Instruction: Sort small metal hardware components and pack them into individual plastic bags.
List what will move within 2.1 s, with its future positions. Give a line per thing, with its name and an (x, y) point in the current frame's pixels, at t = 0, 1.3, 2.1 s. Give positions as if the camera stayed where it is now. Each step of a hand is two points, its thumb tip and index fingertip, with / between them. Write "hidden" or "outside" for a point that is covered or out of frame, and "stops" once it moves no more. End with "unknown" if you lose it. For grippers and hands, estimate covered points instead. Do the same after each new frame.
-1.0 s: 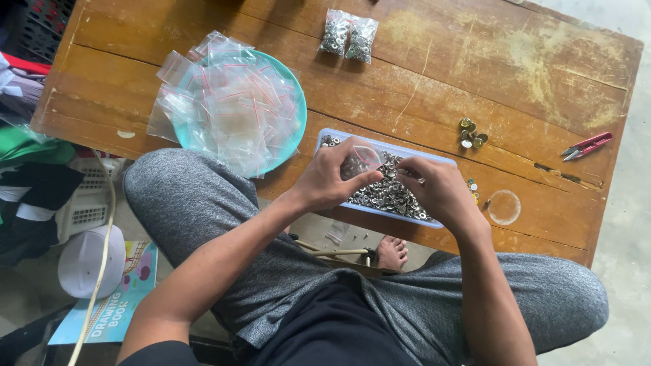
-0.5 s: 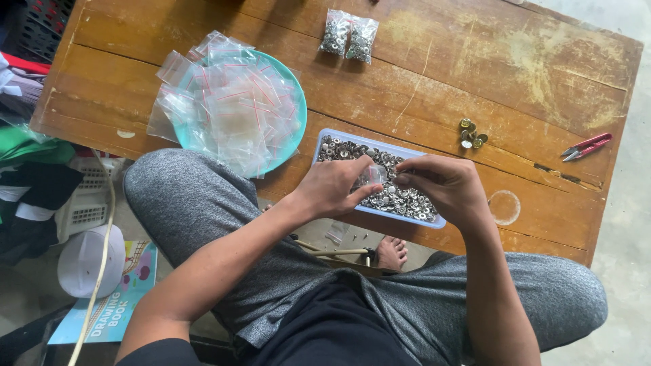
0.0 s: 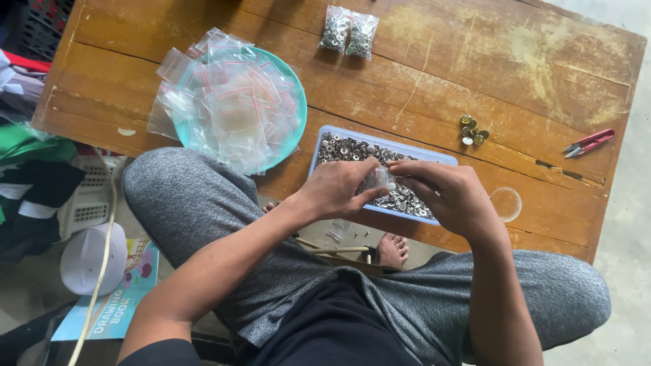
small clear zip bag with metal parts: (375, 180) (365, 168) (369, 170)
left hand: (386, 190)/(377, 176) (380, 182)/(381, 155) (383, 179)/(373, 172)
right hand: (403, 184)/(393, 171) (392, 178)/(390, 166) (411, 173)/(401, 164)

